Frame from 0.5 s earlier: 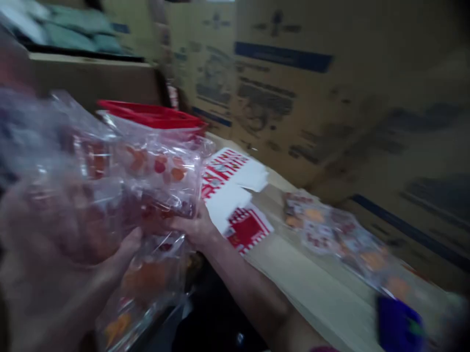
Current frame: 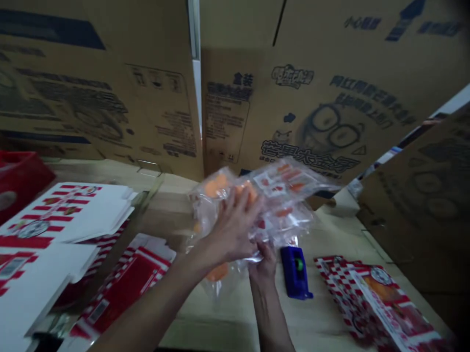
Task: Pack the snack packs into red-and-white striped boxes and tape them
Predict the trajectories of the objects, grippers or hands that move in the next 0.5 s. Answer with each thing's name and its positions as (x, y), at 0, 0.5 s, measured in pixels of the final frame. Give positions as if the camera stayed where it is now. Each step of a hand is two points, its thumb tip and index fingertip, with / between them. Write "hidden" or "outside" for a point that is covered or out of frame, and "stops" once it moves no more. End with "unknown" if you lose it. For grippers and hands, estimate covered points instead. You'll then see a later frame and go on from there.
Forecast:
bunch of clear snack packs: (261, 210) (293, 222)
left hand: (254, 240)/(262, 197) (294, 229)/(306, 213)
right hand: (256, 241)/(259, 231) (301, 230)/(292, 227)

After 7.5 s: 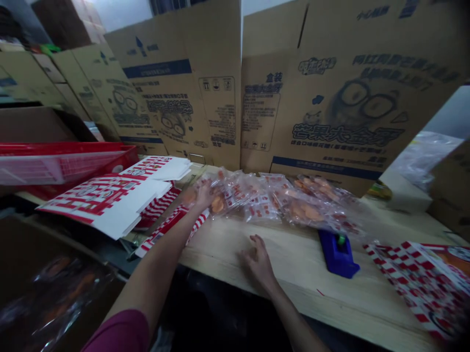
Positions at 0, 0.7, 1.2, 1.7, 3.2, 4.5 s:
red-and-white striped box: (175, 228) (175, 232) (175, 235) (179, 252) (213, 275) (220, 270)
clear snack pack: hidden hidden hidden hidden (282, 265) (273, 267)
right hand: (244, 250)/(248, 237) (247, 262)/(244, 255) (247, 261)/(244, 256) (246, 264)/(243, 259) (264, 263)/(262, 260) (295, 257)/(295, 249)

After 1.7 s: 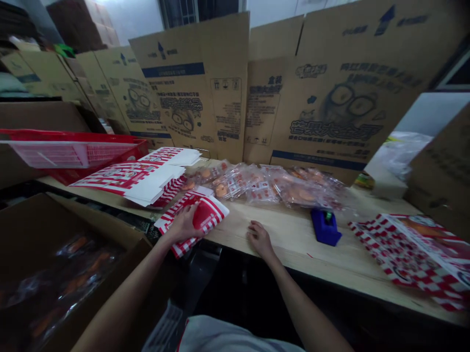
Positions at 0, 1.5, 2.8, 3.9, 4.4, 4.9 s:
red-and-white striped box: (195, 220) (222, 241) (228, 236) (264, 286) (262, 293) (259, 295)
left hand: (202, 233)/(200, 204) (226, 263)/(232, 228) (238, 257)/(241, 224) (254, 262)/(248, 240) (252, 253)/(245, 254) (248, 255)/(250, 260)
right hand: (250, 233)/(247, 230) (265, 232)/(263, 230) (291, 227)/(291, 223) (284, 263)/(286, 252) (279, 261)/(282, 257) (272, 263)/(272, 264)

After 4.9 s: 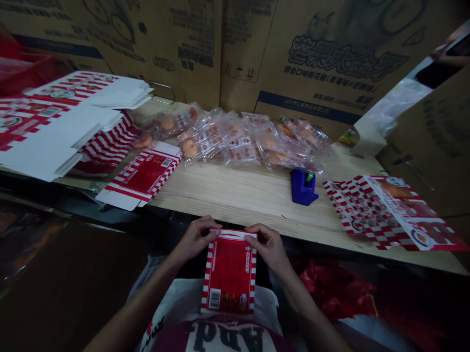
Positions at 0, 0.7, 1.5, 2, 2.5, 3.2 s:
red-and-white striped box: (231, 273) (229, 274) (250, 271) (250, 270) (250, 276) (251, 283)
left hand: (220, 231)/(223, 234) (223, 231)/(223, 234) (233, 226)/(230, 228) (234, 226)/(230, 229) (239, 229)/(235, 233) (252, 233)/(251, 236)
right hand: (247, 236)/(247, 235) (250, 235)/(250, 235) (315, 187)/(312, 193) (318, 191)/(314, 195) (315, 205)/(309, 210) (253, 240)/(258, 231)

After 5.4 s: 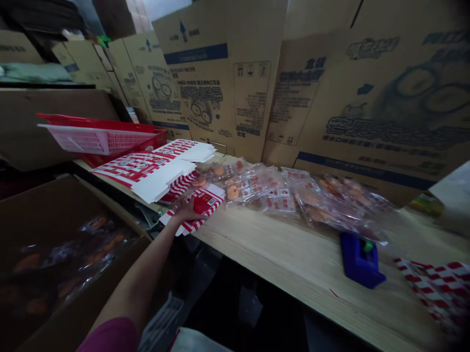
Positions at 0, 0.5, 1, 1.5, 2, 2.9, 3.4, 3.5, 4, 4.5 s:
red-and-white striped box: (197, 206) (195, 213) (214, 221) (247, 234) (259, 278) (265, 313) (261, 321) stops

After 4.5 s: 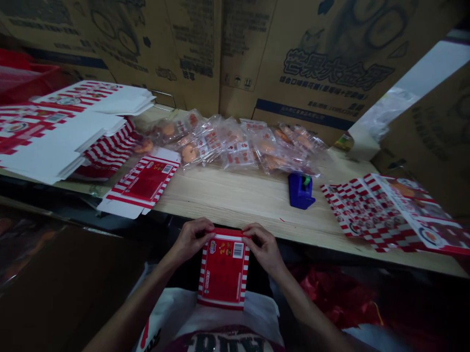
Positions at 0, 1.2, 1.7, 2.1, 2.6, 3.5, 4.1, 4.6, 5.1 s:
red-and-white striped box: (224, 268) (228, 263) (205, 264) (204, 269) (209, 233) (215, 211) (211, 216) stops
clear snack pack: hidden hidden hidden hidden hidden (273, 199) (283, 221) (281, 213) (263, 221)
left hand: (214, 233)/(214, 235) (222, 225)/(224, 223) (234, 223)/(234, 224) (233, 232)/(233, 232) (201, 196)/(202, 195) (217, 235)/(228, 198) (216, 236)/(221, 200) (217, 237)/(221, 201) (221, 233)/(224, 198)

